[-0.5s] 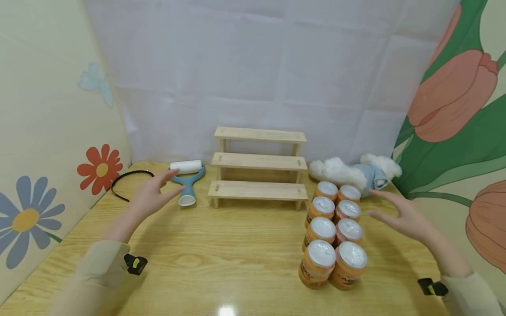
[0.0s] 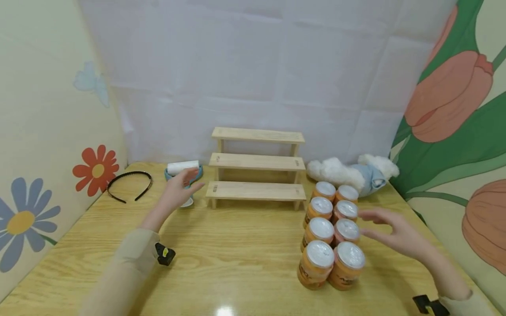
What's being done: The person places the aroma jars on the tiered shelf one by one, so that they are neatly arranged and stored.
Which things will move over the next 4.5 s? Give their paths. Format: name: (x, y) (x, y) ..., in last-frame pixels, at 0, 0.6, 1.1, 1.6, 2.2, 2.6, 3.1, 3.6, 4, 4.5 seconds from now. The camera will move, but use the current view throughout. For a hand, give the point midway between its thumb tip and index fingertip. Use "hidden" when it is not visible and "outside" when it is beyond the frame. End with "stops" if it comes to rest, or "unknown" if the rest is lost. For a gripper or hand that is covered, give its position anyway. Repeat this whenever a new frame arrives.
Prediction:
orange aroma jar with white lid: (345, 267) (345, 267) (345, 267) (346, 267) (346, 266) (347, 267) (348, 268) (368, 248) (352, 204) (325, 173)
left hand: (187, 174) (200, 178) (202, 182) stops
right hand: (341, 221) (333, 248) (328, 254) (328, 255) (328, 255) (328, 258) (328, 258) (350, 234) (338, 189) (313, 158)

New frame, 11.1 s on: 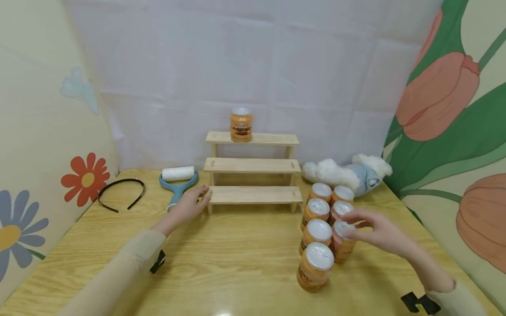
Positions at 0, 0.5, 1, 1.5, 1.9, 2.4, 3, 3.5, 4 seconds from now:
orange aroma jar with white lid: (315, 267) (315, 267) (315, 267) (314, 267) (318, 268) (320, 268) (322, 269) (320, 273) (327, 264)
right hand: (325, 223) (313, 240) (301, 254) (299, 255) (302, 255) (302, 257) (306, 256) (303, 261) (311, 250)

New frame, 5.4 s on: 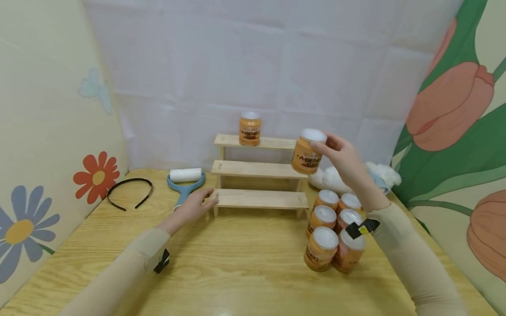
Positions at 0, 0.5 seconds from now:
orange aroma jar with white lid: (308, 152) (295, 136)
right hand: (297, 138) (281, 124)

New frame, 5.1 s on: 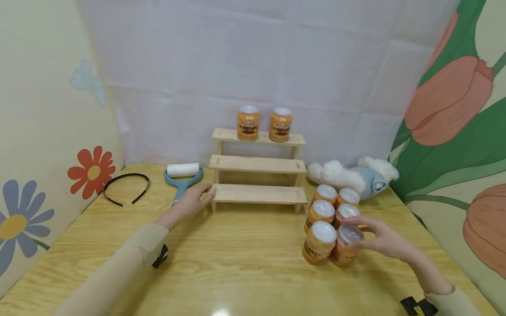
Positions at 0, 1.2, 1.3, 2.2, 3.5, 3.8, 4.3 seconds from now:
orange aroma jar with white lid: (346, 246) (346, 247) (347, 247) (361, 221) (288, 168) (274, 160) (256, 151)
right hand: (327, 231) (329, 237) (330, 236) (346, 207) (274, 155) (259, 147) (241, 138)

